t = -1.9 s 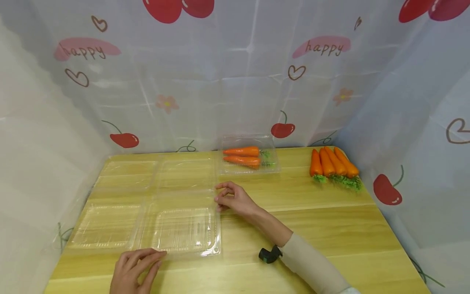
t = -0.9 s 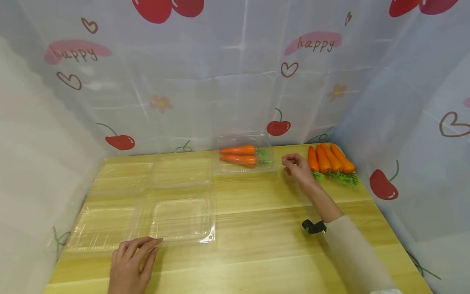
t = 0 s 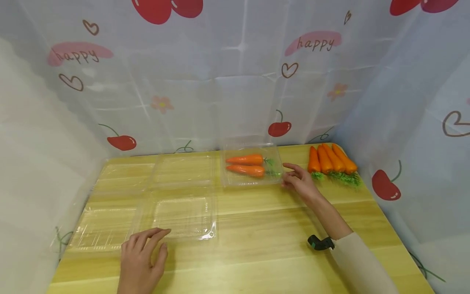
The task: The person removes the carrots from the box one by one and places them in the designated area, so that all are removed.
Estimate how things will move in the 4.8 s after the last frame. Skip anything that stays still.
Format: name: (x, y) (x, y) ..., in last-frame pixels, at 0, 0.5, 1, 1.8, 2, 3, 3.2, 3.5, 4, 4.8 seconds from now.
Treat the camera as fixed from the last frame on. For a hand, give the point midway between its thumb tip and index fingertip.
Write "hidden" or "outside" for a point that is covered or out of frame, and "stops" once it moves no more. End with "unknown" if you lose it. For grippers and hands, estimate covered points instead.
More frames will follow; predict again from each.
clear plastic clamshell box: (252, 165) (254, 172) (253, 174) (252, 174) (252, 174) (254, 176) (255, 177) stops
orange carrot with green top: (249, 159) (252, 167) (250, 168) (250, 168) (250, 167) (252, 172) stops
orange carrot with green top: (250, 171) (252, 178) (251, 179) (250, 179) (250, 179) (252, 182) (252, 183) (252, 185) stops
left hand: (170, 238) (216, 204) (223, 185) (224, 188) (225, 190) (227, 196) (227, 197) (226, 199) stops
right hand: (286, 169) (289, 179) (286, 179) (285, 180) (286, 181) (289, 187) (289, 188) (289, 190) stops

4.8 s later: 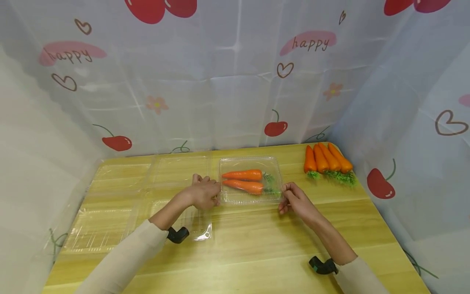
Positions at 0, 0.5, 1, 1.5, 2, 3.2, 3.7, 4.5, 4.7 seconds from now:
clear plastic clamshell box: (250, 180) (250, 180) (253, 180) (253, 180) (251, 189) (252, 199) (248, 205) (250, 198) (249, 194)
orange carrot with green top: (248, 175) (248, 175) (251, 174) (250, 174) (248, 182) (249, 194) (245, 196) stops
orange carrot with green top: (248, 187) (249, 187) (251, 185) (251, 186) (249, 194) (249, 206) (247, 210) stops
left hand: (220, 202) (220, 203) (219, 202) (218, 197) (218, 206) (217, 204) (213, 208) (214, 179) (213, 169)
right hand: (285, 192) (285, 192) (286, 193) (288, 192) (289, 197) (290, 203) (287, 206) (286, 171) (284, 164)

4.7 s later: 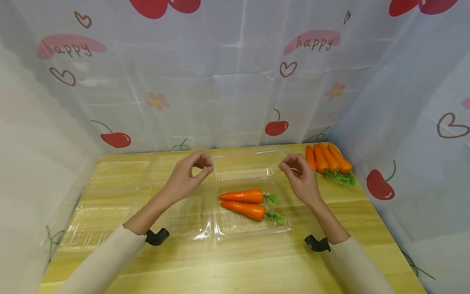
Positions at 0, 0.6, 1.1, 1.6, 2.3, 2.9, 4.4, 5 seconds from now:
orange carrot with green top: (247, 196) (247, 196) (247, 196) (247, 196) (247, 196) (245, 195) (284, 188) (342, 201)
left hand: (215, 168) (214, 149) (212, 145) (214, 149) (222, 187) (222, 207) stops
right hand: (285, 164) (280, 153) (273, 153) (270, 155) (270, 159) (251, 195) (288, 193) (345, 207)

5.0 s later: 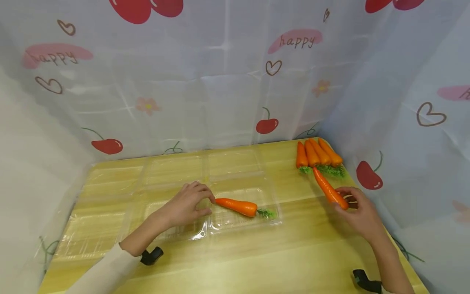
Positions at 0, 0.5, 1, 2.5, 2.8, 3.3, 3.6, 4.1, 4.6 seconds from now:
orange carrot with green top: (332, 193) (350, 203) (345, 197) stops
orange carrot with green top: (240, 207) (240, 207) (240, 207) (240, 207) (240, 206) (240, 206) (247, 198) (282, 193) (317, 199)
right hand: (336, 199) (352, 205) (347, 196) (248, 205) (244, 208) (244, 208) (252, 202) (286, 197) (318, 200)

